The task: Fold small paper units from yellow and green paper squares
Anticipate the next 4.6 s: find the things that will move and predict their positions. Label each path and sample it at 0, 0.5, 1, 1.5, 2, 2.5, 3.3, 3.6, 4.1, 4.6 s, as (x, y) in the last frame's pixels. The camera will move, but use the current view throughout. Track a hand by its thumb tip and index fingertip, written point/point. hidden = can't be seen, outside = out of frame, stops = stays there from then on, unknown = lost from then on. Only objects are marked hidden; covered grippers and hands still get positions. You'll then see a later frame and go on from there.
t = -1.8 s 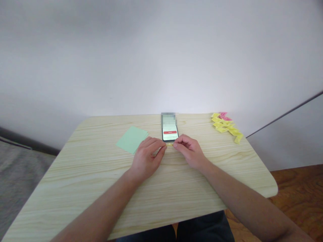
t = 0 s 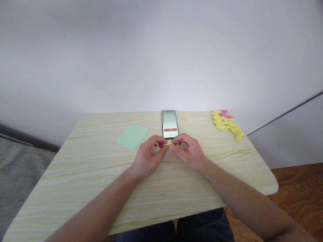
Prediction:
folded yellow paper unit: (169, 143) (172, 146) (170, 147) (170, 148) (170, 148) (170, 148) (171, 148) (170, 150) stops
left hand: (167, 147)/(167, 145) (169, 151)/(171, 148) (168, 146)/(169, 147) (168, 147)/(169, 146) (168, 148)/(169, 148) (166, 147)/(169, 147) (164, 147)/(168, 149) stops
right hand: (171, 148)/(173, 144) (172, 144)/(174, 143) (173, 145)/(171, 146) (172, 147)/(171, 146) (172, 148)/(171, 147) (171, 149)/(171, 148) (177, 147)/(172, 147) (175, 147)/(170, 148) (174, 151)/(170, 148) (173, 151)/(172, 151)

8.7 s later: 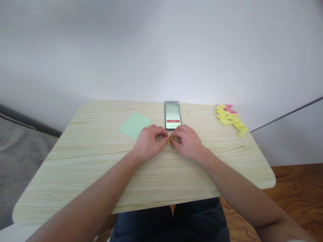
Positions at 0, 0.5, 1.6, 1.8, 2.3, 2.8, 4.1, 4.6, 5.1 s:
right hand: (172, 139)/(171, 140) (172, 140)/(173, 140) (177, 141)/(175, 141) (177, 140)/(175, 140) (175, 137)/(174, 130) (174, 139)/(172, 139) (176, 140)/(176, 134) (174, 135)/(172, 137) (175, 135)/(173, 133)

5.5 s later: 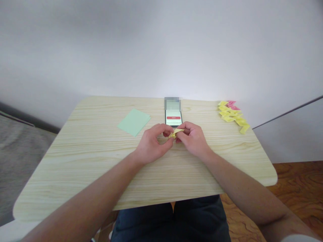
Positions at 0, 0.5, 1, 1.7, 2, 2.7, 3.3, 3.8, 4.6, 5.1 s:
folded yellow paper unit: (176, 133) (174, 132) (171, 130) (173, 128) (172, 128) (173, 130) (172, 131) (170, 131) (171, 129) (171, 128)
left hand: (173, 139)/(174, 134) (171, 135)/(172, 132) (171, 135)/(170, 129) (171, 132)/(169, 128) (171, 133)/(169, 129) (170, 132)/(170, 131) (171, 133)/(170, 134) (172, 132)/(171, 136) (167, 125)/(165, 134) (166, 124)/(162, 136)

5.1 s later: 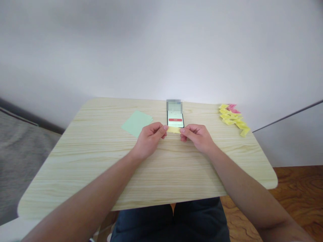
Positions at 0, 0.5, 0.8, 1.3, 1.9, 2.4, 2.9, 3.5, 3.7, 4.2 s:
folded yellow paper unit: (174, 130) (175, 134) (174, 137) (174, 140) (173, 141) (173, 134) (174, 134) (176, 139) stops
left hand: (168, 126)/(164, 137) (172, 130)/(167, 140) (173, 133)/(171, 139) (174, 135)/(170, 142) (173, 135)/(167, 144) (169, 129)/(161, 138) (171, 136)/(173, 131) (171, 140)/(174, 141) (171, 140)/(174, 142) (170, 143)/(174, 142)
right hand: (180, 131)/(182, 138) (179, 132)/(182, 139) (176, 137)/(177, 141) (176, 138)/(177, 142) (175, 138)/(177, 143) (177, 140)/(176, 129) (181, 134)/(180, 136) (182, 138)/(181, 139) (181, 138)/(178, 138) (178, 142)/(177, 141)

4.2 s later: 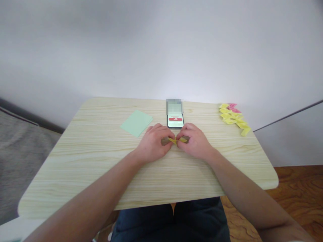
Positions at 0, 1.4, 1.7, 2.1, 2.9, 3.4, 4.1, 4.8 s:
folded yellow paper unit: (175, 141) (176, 141) (178, 141) (177, 139) (176, 139) (176, 139) (175, 138) (188, 138)
left hand: (170, 142)/(174, 141) (169, 141)/(173, 141) (169, 140)/(172, 141) (168, 140)/(172, 141) (168, 140)/(172, 140) (167, 140)/(172, 141) (168, 140)/(172, 140) (170, 140)/(177, 131)
right hand: (178, 141)/(177, 141) (178, 141)/(182, 142) (180, 145)/(182, 141) (179, 143)/(182, 140) (180, 140)/(178, 140) (178, 140)/(177, 140) (179, 138)/(178, 138) (194, 137)/(192, 138)

